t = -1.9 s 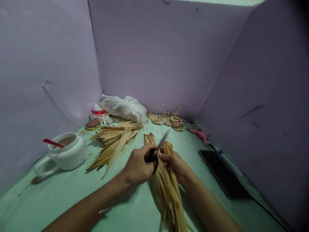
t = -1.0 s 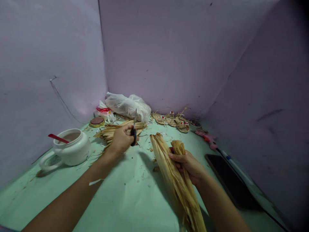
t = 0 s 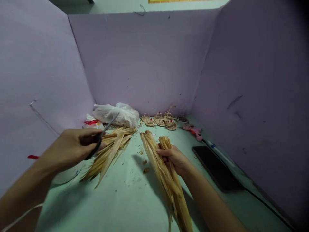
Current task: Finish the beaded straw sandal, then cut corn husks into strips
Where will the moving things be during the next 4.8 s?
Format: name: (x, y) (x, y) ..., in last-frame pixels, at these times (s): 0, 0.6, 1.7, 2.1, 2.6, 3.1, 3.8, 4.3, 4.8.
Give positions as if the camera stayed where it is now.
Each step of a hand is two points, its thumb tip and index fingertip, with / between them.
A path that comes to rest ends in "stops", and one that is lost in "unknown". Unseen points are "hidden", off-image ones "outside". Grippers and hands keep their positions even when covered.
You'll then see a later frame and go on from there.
black-handled scissors: (101, 136) (138, 148) (126, 142) (137, 145) (137, 148) (133, 144) (138, 153) stops
bundle of dried corn husks: (168, 177) (159, 180) (167, 180) (163, 180) (165, 182) (165, 181) (174, 172) (174, 173) (172, 175)
left hand: (104, 143)/(101, 133) (147, 153)/(142, 147) (128, 148)/(129, 142) (142, 152)/(140, 146) (144, 158)/(141, 146) (140, 154)/(136, 142) (137, 164)/(142, 161) stops
right hand: (156, 151)/(158, 149) (144, 157)/(147, 150) (155, 150)/(157, 152) (151, 151)/(151, 151) (147, 157)/(147, 156) (146, 163)/(148, 163) (156, 149)/(164, 151) (155, 150)/(165, 153) (152, 155)/(160, 156)

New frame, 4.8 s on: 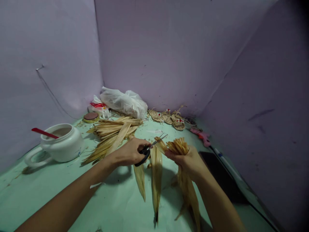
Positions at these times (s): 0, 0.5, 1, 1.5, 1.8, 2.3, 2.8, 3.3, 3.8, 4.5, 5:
black-handled scissors: (149, 148) (150, 148) (150, 149) (144, 136) (155, 147) (147, 143) (156, 148) (152, 146) (152, 148) (154, 149) (147, 142)
bundle of dried corn husks: (185, 177) (187, 178) (186, 179) (187, 174) (177, 174) (173, 176) (167, 178) (167, 177) (166, 178) (164, 172) (197, 156)
left hand: (147, 160)/(153, 154) (146, 160)/(154, 154) (149, 160)/(154, 151) (153, 146)/(147, 138) (160, 160)/(158, 149) (152, 155)/(151, 146) (164, 162)/(158, 150) (159, 160)/(156, 149) (160, 161)/(156, 148) (161, 163)/(156, 150) (150, 154)/(149, 145)
right hand: (164, 152)/(172, 154) (167, 151)/(174, 154) (165, 154)/(172, 154) (180, 139)/(180, 139) (171, 141)/(170, 141) (169, 143)/(170, 144) (163, 146)/(166, 148) (167, 143)/(169, 146) (168, 141)/(171, 146) (172, 140)/(169, 144) (208, 132)/(207, 134)

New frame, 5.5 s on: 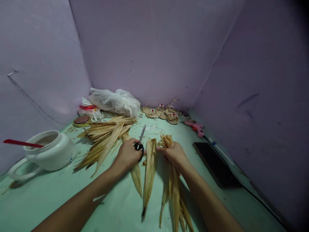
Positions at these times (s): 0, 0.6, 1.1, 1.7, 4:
bundle of dried corn husks: (173, 180) (171, 171) (179, 166) (177, 170) (185, 167)
dark-tipped dried corn husk: (150, 173) (156, 166) hidden hidden hidden
left hand: (146, 152)/(141, 146) (148, 144)/(142, 141) (137, 157)/(138, 157) (138, 158)/(143, 156) unknown
right hand: (157, 148)/(162, 149) (162, 144)/(168, 142) (166, 142)/(169, 138) (161, 148)/(163, 144) (172, 133)/(169, 135)

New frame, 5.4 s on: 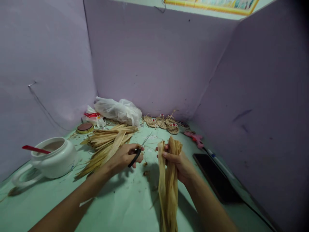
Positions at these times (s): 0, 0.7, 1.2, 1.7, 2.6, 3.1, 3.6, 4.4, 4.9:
black-handled scissors: (140, 150) (144, 160) (144, 162) (143, 164) (133, 144) (142, 149) (159, 167) (157, 158) (126, 175)
bundle of dried corn husks: (170, 182) (174, 185) (172, 182) (173, 176) (182, 174) (184, 163) (186, 154) (189, 154) (185, 154)
clump of corn husk tips: hidden hidden hidden hidden hidden hidden hidden (153, 158) (119, 179)
left hand: (144, 157)/(145, 152) (146, 170)/(150, 164) (144, 176)/(150, 171) (141, 176)/(148, 169) (136, 154)/(137, 146) (142, 157)/(143, 153) (157, 177)/(158, 162) (158, 165)/(156, 156) (130, 188)/(130, 175)
right hand: (163, 153)/(167, 149) (162, 157)/(164, 153) (160, 158)/(164, 155) (159, 158)/(162, 155) (185, 146)/(184, 143) unknown

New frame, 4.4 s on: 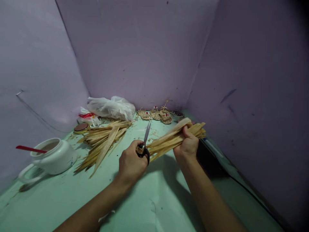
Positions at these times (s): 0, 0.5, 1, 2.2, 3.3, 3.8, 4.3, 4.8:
black-handled scissors: (144, 147) (114, 164) (99, 149) (64, 111) (109, 122) (108, 132) (109, 136) (142, 155)
bundle of dried corn husks: (173, 139) (172, 140) (178, 139) (67, 207) (160, 137) (174, 153) (164, 148) (153, 160)
long pale dried corn husk: (107, 146) (107, 146) (107, 146) (107, 146) hidden (114, 130) (115, 142) (148, 158)
clump of corn husk tips: (141, 148) (107, 167) (90, 152) (24, 126) (97, 128) (103, 134) (104, 138) hidden
left hand: (146, 153)/(144, 145) (117, 173)/(118, 164) (108, 156)/(103, 147) (82, 127)/(75, 110) (121, 133)/(116, 123) (109, 135)/(107, 130) (116, 140)/(113, 136) (151, 163)/(144, 157)
right hand: (185, 125)/(191, 123) (186, 126)/(189, 124) (187, 125)/(184, 124) (57, 174)/(61, 175) (174, 119)/(173, 122) (170, 130)/(178, 135) (156, 136)/(158, 140) (154, 138)/(154, 140)

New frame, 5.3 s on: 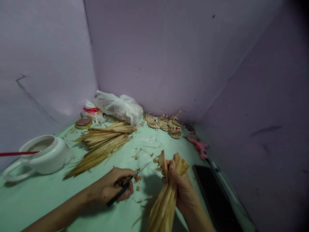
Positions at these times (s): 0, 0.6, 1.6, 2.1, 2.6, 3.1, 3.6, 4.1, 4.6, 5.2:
black-handled scissors: (129, 181) (129, 187) (129, 185) (128, 187) (127, 176) (124, 151) (109, 145) (135, 185) (129, 185) (129, 186)
bundle of dried corn husks: (167, 195) (154, 213) (155, 216) (156, 220) outside (173, 209) (155, 202) (150, 200) (159, 202) (153, 208)
narrow dried corn husk: hidden hidden hidden hidden hidden hidden (111, 161) (144, 189) (162, 192) (158, 198)
clump of corn husk tips: hidden (122, 188) outside outside outside hidden hidden hidden hidden hidden
left hand: (132, 190)/(138, 185) (127, 202)/(136, 193) (124, 204)/(136, 194) (124, 204)/(135, 192) (126, 196)/(131, 186) (118, 158)/(124, 148) (114, 155)/(115, 143) (139, 207)/(138, 188) (124, 198)/(136, 187) (123, 205)/(137, 188)
right hand: (168, 166)/(166, 164) (152, 179)/(153, 170) (146, 182)/(146, 181) (144, 178)/(148, 185) (159, 175)/(160, 175) (169, 173)/(174, 174) (151, 174)/(154, 172) (154, 171)/(154, 167) (157, 170)/(157, 167) (150, 174)/(150, 171)

